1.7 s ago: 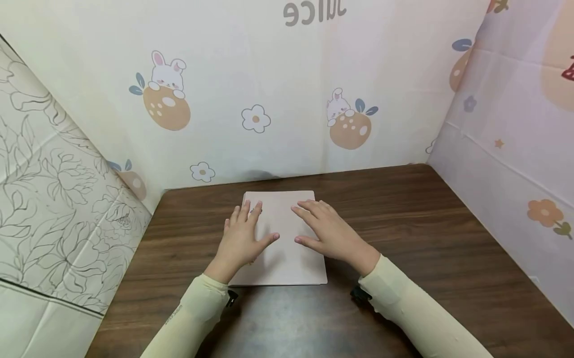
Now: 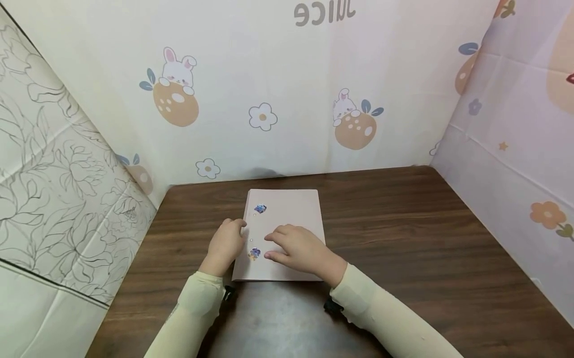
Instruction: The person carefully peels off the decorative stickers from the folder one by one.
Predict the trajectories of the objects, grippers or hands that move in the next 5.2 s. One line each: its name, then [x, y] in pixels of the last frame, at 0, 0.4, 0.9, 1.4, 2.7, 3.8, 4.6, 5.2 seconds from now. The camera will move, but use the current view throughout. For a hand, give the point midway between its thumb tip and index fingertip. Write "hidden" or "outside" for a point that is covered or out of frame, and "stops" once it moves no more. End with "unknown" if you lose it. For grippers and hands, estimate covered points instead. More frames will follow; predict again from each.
right hand: [273, 249] [268, 255] [265, 255] [263, 253] [262, 252] [263, 253] [262, 254] [262, 248]

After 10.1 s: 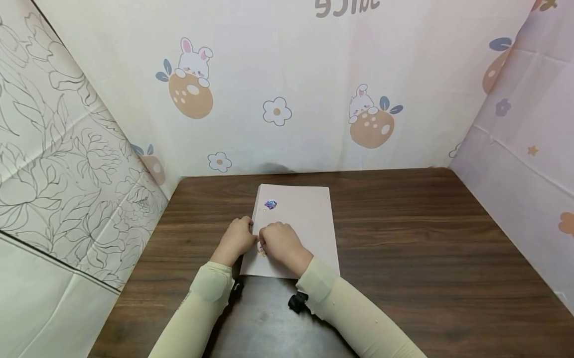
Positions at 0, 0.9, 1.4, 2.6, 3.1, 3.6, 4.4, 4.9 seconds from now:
small blue and orange cartoon sticker: [262, 249] [261, 250] [263, 251] [265, 253] [266, 255] [269, 254] [276, 252] [280, 251]
right hand: [271, 244] [274, 247] [275, 248] [279, 251] [279, 253] [284, 253] [290, 252] [294, 251]

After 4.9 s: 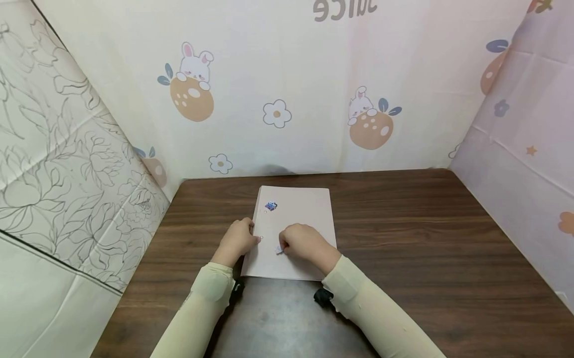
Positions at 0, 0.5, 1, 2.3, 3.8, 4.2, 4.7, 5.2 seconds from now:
small blue and orange cartoon sticker: [280, 252] [286, 251] [292, 247] [306, 239] [321, 233] [324, 230] [328, 228] [333, 227]
right hand: [294, 252] [301, 250] [307, 247] [322, 240] [336, 234] [340, 231] [345, 230] [350, 226]

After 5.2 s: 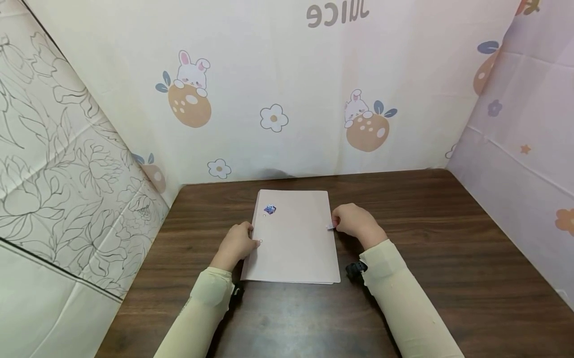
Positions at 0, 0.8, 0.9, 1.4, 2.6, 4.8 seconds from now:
small blue and orange cartoon sticker: [332, 229] [337, 224] [338, 223] [346, 221] [354, 218] [353, 219]
right hand: [348, 228] [355, 226] [357, 225] [364, 224] [369, 222] [369, 222]

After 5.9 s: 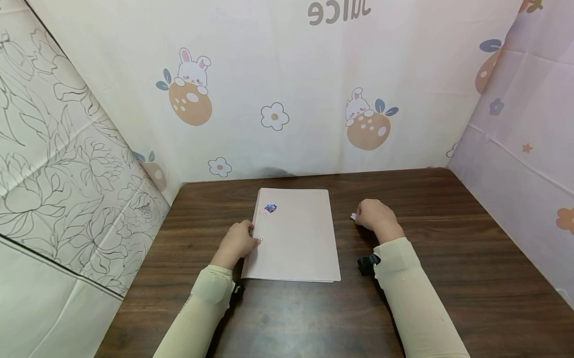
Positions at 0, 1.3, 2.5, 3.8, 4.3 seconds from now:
right hand: [371, 221] [370, 221] [364, 221] [328, 208] [319, 202]

